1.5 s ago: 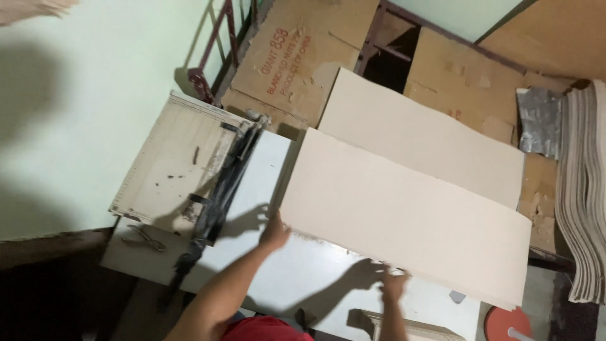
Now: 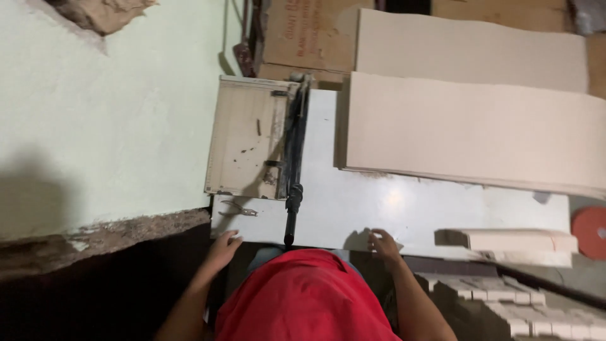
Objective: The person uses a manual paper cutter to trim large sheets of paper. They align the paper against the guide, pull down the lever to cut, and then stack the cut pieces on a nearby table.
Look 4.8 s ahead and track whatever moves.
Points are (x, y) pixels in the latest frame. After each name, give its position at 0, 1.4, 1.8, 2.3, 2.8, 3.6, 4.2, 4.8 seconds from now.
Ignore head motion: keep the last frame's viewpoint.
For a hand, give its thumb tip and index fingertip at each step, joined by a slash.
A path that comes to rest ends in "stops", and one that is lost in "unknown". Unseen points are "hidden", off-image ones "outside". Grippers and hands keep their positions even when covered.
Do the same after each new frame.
large beige paper sheet: (478, 131) (478, 131) (496, 132) (488, 122) (509, 126) (420, 178) (417, 147) (400, 131)
left hand: (242, 236)/(237, 230) (290, 158)/(299, 154) (363, 161)/(345, 148) (356, 160)/(338, 154) (383, 154)/(382, 157) (247, 217)/(247, 210) (269, 176)/(269, 164) (287, 171)/(290, 137)
right hand: (370, 231)/(372, 230) (348, 291)/(352, 290) (394, 252)/(394, 248) (393, 291)/(391, 289) (437, 167)/(427, 169) (345, 205)/(344, 214) (341, 187)/(339, 191) (329, 185)/(327, 198)

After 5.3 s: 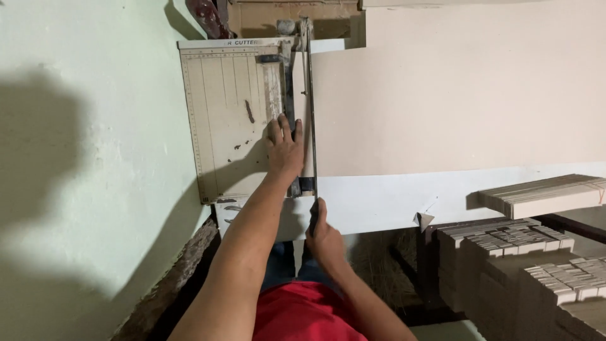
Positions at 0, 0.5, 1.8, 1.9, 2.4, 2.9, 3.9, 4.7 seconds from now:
large beige paper sheet: (454, 110) (471, 116) (456, 111) (457, 110) (462, 106) (466, 125) (455, 109) (463, 114)
paper cutter lever with black handle: (313, 142) (319, 173) (314, 159) (314, 149) (319, 166) (318, 170) (309, 132) (316, 166)
narrow beige paper strip: hidden (303, 118) (224, 101) stops
narrow beige paper strip: hidden hidden hidden hidden (302, 123) (253, 118) (247, 101) (247, 101)
narrow beige paper strip: hidden hidden hidden hidden hidden hidden (297, 103) (299, 123)
left hand: (299, 163)/(298, 121) (302, 151)/(309, 154) (299, 169)/(296, 122) (298, 169)/(298, 122) (301, 164)/(309, 159) (266, 161)/(261, 155) (296, 165)/(299, 121) (307, 174)/(298, 177)
right hand: (312, 230)/(323, 199) (350, 199)/(355, 190) (297, 236)/(324, 195) (308, 230)/(322, 199) (328, 212)/(335, 189) (387, 181)/(390, 189) (311, 224)/(322, 198) (365, 183)/(369, 182)

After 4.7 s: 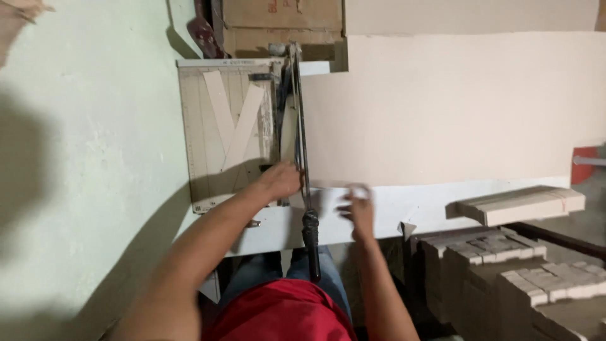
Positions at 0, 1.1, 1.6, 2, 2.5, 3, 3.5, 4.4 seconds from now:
large beige paper sheet: (436, 128) (421, 126) (423, 127) (422, 123) (425, 123) (434, 137) (415, 127) (426, 132)
paper cutter lever with black handle: (307, 180) (307, 180) (301, 147) (306, 176) stops
narrow beige paper strip: (289, 137) (234, 124) (234, 124) (234, 124) hidden hidden hidden hidden
narrow beige paper strip: hidden hidden (290, 122) (292, 145) (223, 129) (219, 116) (222, 125) (222, 125)
left hand: (297, 185)/(288, 188) (289, 168)/(286, 128) (285, 170)/(286, 128) (301, 186)/(290, 189) (255, 163)/(252, 144) (237, 140)/(220, 118) (292, 172)/(286, 131) (284, 154)/(292, 152)
right hand: (350, 191)/(355, 191) (335, 192)/(335, 196) (300, 231)/(310, 203) (337, 159)/(325, 159) (316, 142)/(304, 144) (378, 186)/(378, 195) (346, 180)/(344, 189) (323, 206)/(323, 200)

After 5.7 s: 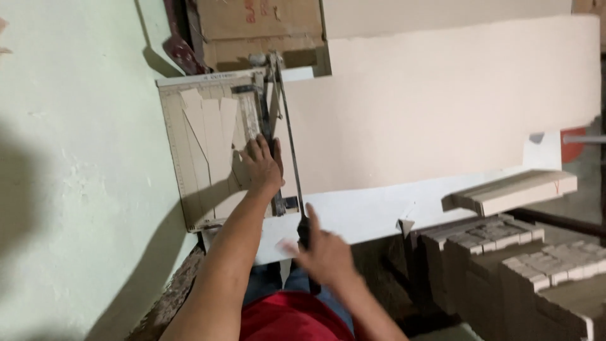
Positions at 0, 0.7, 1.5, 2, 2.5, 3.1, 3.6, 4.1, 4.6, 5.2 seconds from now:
large beige paper sheet: (402, 131) (409, 131) (396, 129) (399, 132) (399, 132) (391, 133) (390, 128) (394, 132) (396, 136) (376, 131)
paper cutter lever with black handle: (298, 185) (299, 187) (299, 187) (291, 162) (298, 189) (298, 189) (294, 176) (296, 186) stops
left hand: (283, 184)/(271, 147) (292, 179)/(291, 172) (285, 185)/(276, 144) (283, 186)/(276, 143) (285, 168)/(288, 183) (273, 180)/(272, 150) (282, 187)/(275, 142) (286, 182)/(288, 150) (250, 191)/(249, 187) (282, 186)/(274, 145)
right hand: (295, 233)/(312, 206) (325, 209)/(320, 207) (344, 187)/(343, 193) (295, 242)/(306, 214) (322, 215)/(320, 212) (347, 187)/(346, 189) (281, 250)/(306, 210) (293, 242)/(311, 212) (366, 186)/(364, 195) (322, 198)/(322, 206)

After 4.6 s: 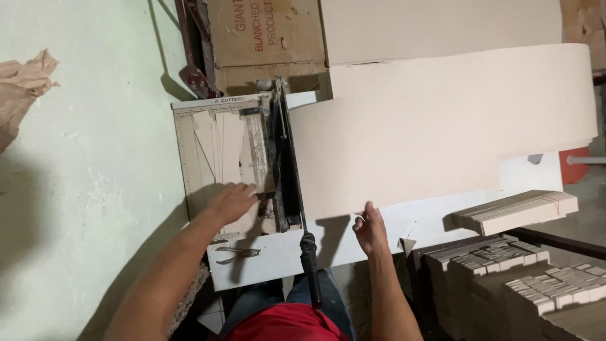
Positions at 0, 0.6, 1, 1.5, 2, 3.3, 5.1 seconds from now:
large beige paper sheet: (396, 153) (377, 148) (384, 147) (390, 151) (375, 152) (379, 150) (379, 150)
paper cutter lever with black handle: (300, 204) (300, 204) (296, 177) (302, 201) stops
left hand: (256, 204)/(255, 200) (286, 200)/(280, 161) (284, 201)/(281, 159) (288, 206)/(288, 202) (276, 195)/(275, 173) (272, 212)/(269, 213) (264, 212)/(261, 211)
right hand: (367, 201)/(366, 210) (324, 212)/(325, 220) (298, 249)/(308, 227) (349, 209)/(354, 213) (341, 204)/(342, 208) (355, 207)/(357, 212) (353, 231)/(353, 227)

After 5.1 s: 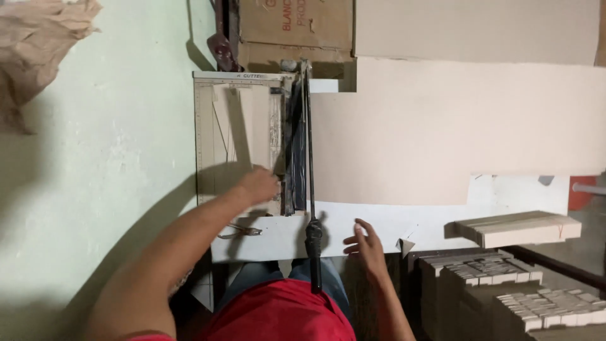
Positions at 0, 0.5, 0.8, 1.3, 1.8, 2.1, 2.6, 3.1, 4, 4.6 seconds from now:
large beige paper sheet: (390, 148) (409, 151) (427, 148) (463, 142) (419, 154) (385, 164) (380, 146) (384, 148) (386, 151) (372, 148)
paper cutter lever with black handle: (312, 189) (312, 189) (312, 189) (312, 189) (312, 189) (312, 189) (312, 189) (310, 175) (312, 192) (312, 192)
bunch of beige paper strips: (237, 137) (241, 132) (257, 126) (255, 130) (247, 134) (245, 132) stops
left hand: (270, 195)/(266, 194) (265, 144)/(228, 127) (259, 142)/(244, 126) (257, 168)/(233, 160) (248, 171)/(226, 162) (252, 170)/(227, 158) (298, 187)/(298, 145) (292, 189)/(298, 147) (251, 187)/(255, 177) (299, 191)/(296, 149)
right hand: (357, 225)/(356, 222) (445, 198)/(466, 200) unknown

